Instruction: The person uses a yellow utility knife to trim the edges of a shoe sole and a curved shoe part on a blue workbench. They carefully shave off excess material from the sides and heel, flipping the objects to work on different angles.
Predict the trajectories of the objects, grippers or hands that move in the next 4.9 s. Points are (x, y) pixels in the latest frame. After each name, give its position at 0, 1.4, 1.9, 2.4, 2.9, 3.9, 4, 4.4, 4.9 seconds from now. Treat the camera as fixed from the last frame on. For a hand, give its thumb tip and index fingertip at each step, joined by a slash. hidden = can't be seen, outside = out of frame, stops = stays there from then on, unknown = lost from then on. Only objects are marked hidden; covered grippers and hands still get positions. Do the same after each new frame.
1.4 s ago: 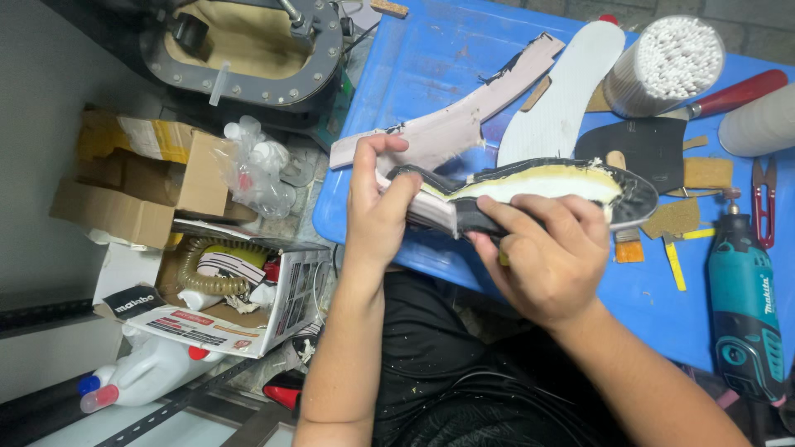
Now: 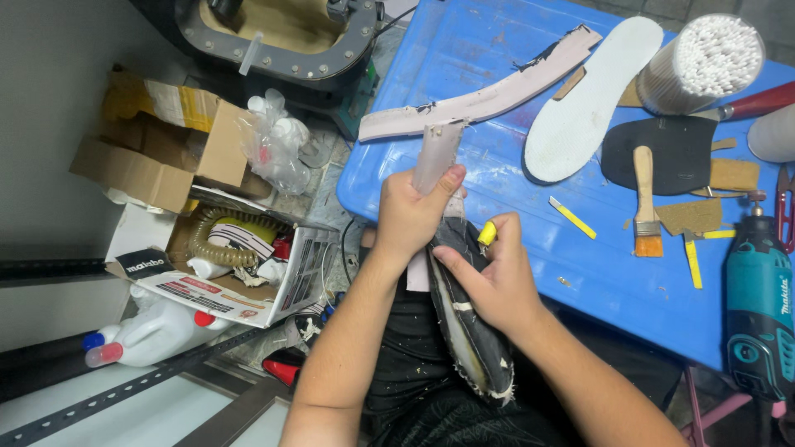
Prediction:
black sneaker with peeling pink sole strip: (466, 298) (280, 245) (275, 254) (269, 237) (269, 237) hidden hidden hidden hidden
layered white and brown shoe sole: (591, 99) (591, 99) (593, 87) (616, 89) (661, 112) (631, 148) (617, 144) (644, 156) (645, 140)
small cork strip: (569, 83) (569, 83) (571, 81) (600, 81) (628, 83) (606, 71) (574, 47) (548, 64) (517, 84)
left hand: (462, 169)/(461, 178) (286, 234)/(267, 207) (299, 244)/(241, 214) (426, 152)/(409, 126) (626, 104)/(629, 79) (582, 69)/(583, 88) (560, 50)/(565, 66) (590, 115)/(594, 82) (632, 160)/(637, 133)
right hand: (441, 251)/(483, 234) (362, 307)/(379, 248) (525, 152)/(602, 116) (544, 175)/(627, 139) (663, 141)/(687, 99) (602, 159)/(636, 124) (611, 156)/(637, 122) (690, 170)/(679, 156) (688, 151)/(726, 148)

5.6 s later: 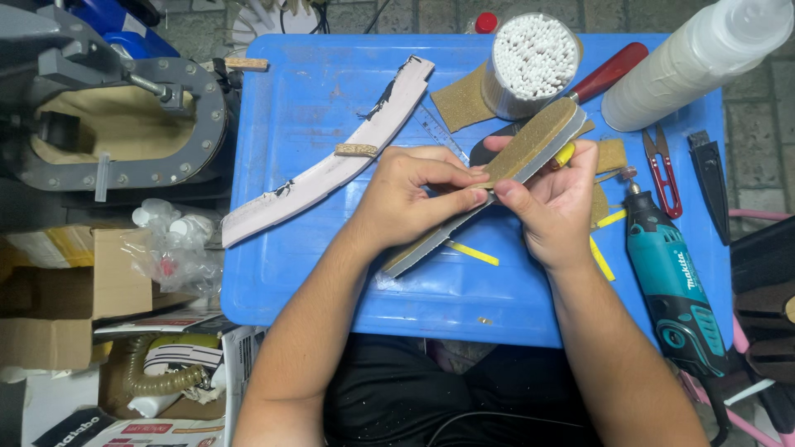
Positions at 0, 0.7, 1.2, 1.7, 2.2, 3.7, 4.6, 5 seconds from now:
layered white and brown shoe sole: (487, 189) (479, 188) (475, 192) (464, 196) (465, 195) (382, 231) stops
yellow utility knife: (472, 252) (472, 252) (472, 252) (472, 252) (472, 252) (495, 250) (454, 219) (444, 227)
left hand: (480, 197)/(483, 180) (485, 208)/(493, 170) (474, 190)/(484, 174) (490, 216)/(476, 157) (465, 204)/(480, 173) (417, 246)/(413, 222) (424, 216)/(410, 217) (422, 215)/(410, 217)
right hand: (501, 183)/(545, 140) (490, 182)/(527, 132) (483, 192)/(527, 134) (482, 179)/(512, 145) (472, 194)/(512, 143) (500, 256)/(511, 246) (468, 230)/(486, 229) (471, 239)/(479, 239)

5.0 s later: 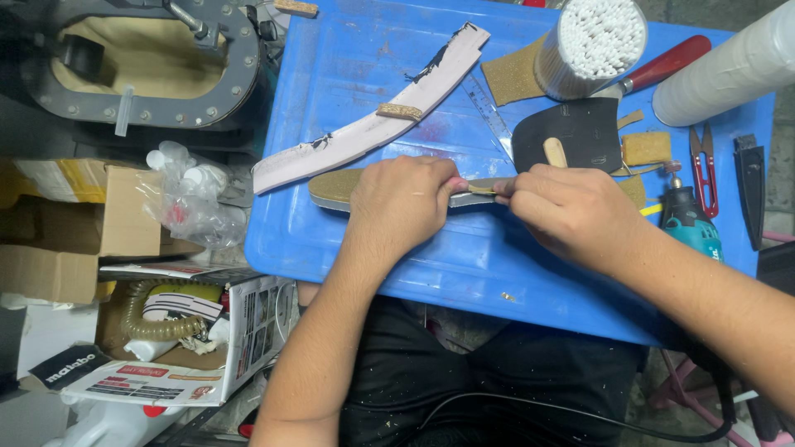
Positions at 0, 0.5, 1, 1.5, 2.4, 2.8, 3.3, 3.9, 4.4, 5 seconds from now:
layered white and brown shoe sole: (416, 192) (414, 190) (415, 190) (413, 190) (413, 189) (414, 188) (420, 189) (420, 207) (452, 240) (447, 244)
yellow utility knife: (492, 192) (486, 190) (480, 188) (481, 188) (483, 184) (489, 186) (554, 207) stops
left hand: (465, 181)/(449, 183) (465, 177)/(447, 182) (464, 176)/(446, 180) (463, 176)/(446, 182) (460, 173)/(443, 179) (459, 174)/(444, 178) (461, 208)/(455, 180) (452, 237)/(448, 168) (476, 256)/(457, 184) (447, 244)/(464, 205)
right hand: (514, 209)/(526, 209) (511, 210)/(513, 204) (507, 210)/(500, 197) (510, 208)/(512, 201) (513, 211)/(506, 198) (527, 210)/(520, 199) (543, 231)/(579, 193) (504, 216)/(531, 160) (466, 220)/(477, 151) (463, 240)/(485, 166)

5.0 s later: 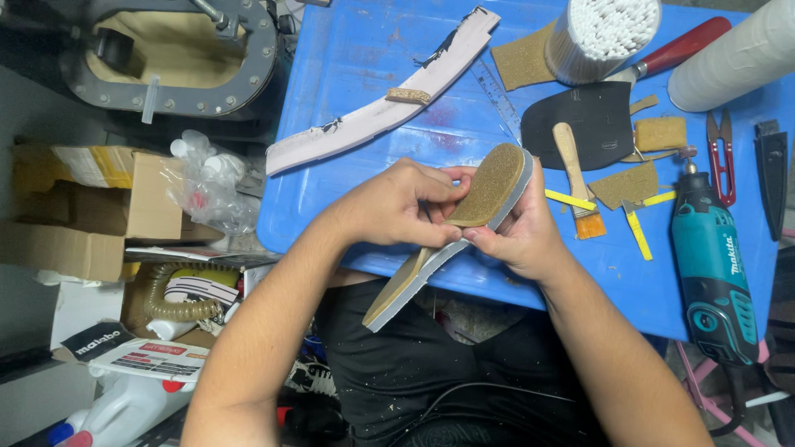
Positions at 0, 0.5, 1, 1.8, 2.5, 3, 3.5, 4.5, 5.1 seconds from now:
layered white and brown shoe sole: (452, 236) (460, 223) (482, 167) (484, 180) (461, 109) (451, 115) (442, 117) (438, 110) (433, 105)
left hand: (452, 237)/(470, 198) (466, 247)/(462, 187) (460, 226)/(433, 197) (446, 218)/(445, 210) (432, 155)/(440, 149) (431, 173)/(436, 160) (432, 171)/(425, 149) (427, 194)/(415, 196) (431, 200)/(419, 156)
right hand: (467, 232)/(493, 158) (476, 209)/(500, 145) (457, 198)/(487, 143) (461, 199)/(499, 138) (432, 186)/(456, 142) (440, 189)/(466, 157) (436, 190)/(460, 156) (430, 180)/(454, 145) (429, 180)/(457, 145)

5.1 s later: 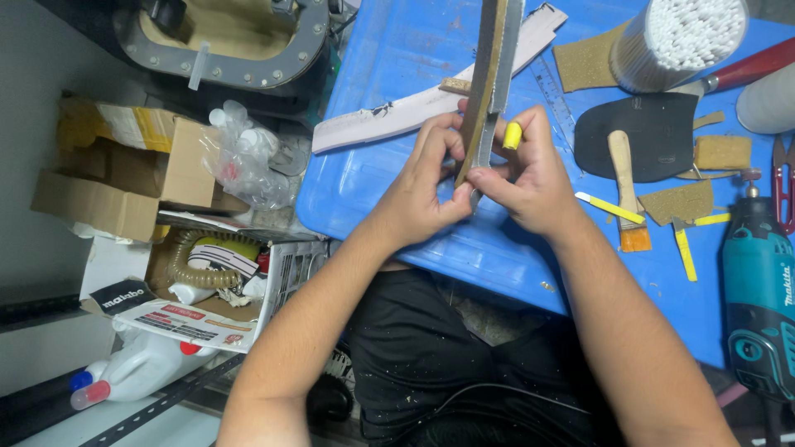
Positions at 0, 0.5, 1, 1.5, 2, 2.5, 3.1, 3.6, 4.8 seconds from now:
layered white and brown shoe sole: (488, 93) (483, 95) (489, 96) (489, 100) (481, 126) (465, 151) (464, 162) (468, 154) (448, 176)
left hand: (472, 192)/(465, 145) (470, 172)/(461, 135) (470, 181)/(463, 142) (476, 190)/(458, 152) (487, 222)/(512, 166) (495, 225)/(502, 182) (506, 209)/(508, 179) (507, 195)/(502, 172) (516, 180)/(510, 177)
right hand: (474, 171)/(507, 137) (479, 164)/(501, 143) (474, 172)/(501, 153) (478, 180)/(508, 148) (518, 146)/(512, 151) (500, 163)/(502, 163) (504, 165)/(519, 169) (522, 169)/(542, 159) (515, 151)/(517, 146)

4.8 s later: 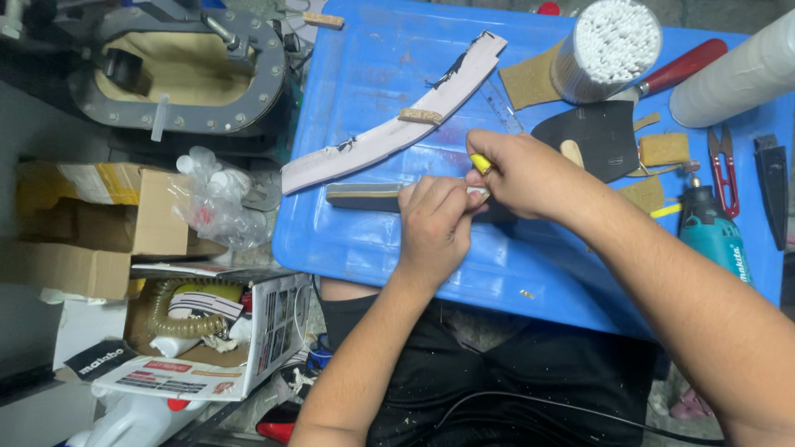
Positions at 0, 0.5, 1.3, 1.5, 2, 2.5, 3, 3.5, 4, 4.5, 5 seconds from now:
layered white and brown shoe sole: (420, 199) (417, 193) (417, 193) (415, 197) (417, 198) (428, 209) (459, 254) (460, 262) (458, 258) (468, 257) (460, 260)
left hand: (483, 196)/(476, 194) (478, 199)/(464, 191) (442, 201)/(436, 192) (439, 197)/(432, 202) (444, 204)/(435, 200) (443, 220)/(437, 231) (494, 262)/(462, 166) (469, 245)/(477, 188) (465, 236)/(465, 186) (474, 228)/(459, 179) (462, 230)/(467, 211)
right hand: (479, 168)/(480, 163) (470, 174)/(485, 162) (438, 179)/(453, 151) (440, 190)/(443, 155) (444, 177)/(465, 160) (471, 208)/(514, 171) (460, 230)/(463, 172) (476, 229)/(469, 178) (468, 230)/(478, 178) (473, 217)/(486, 196) (471, 235)/(489, 212)

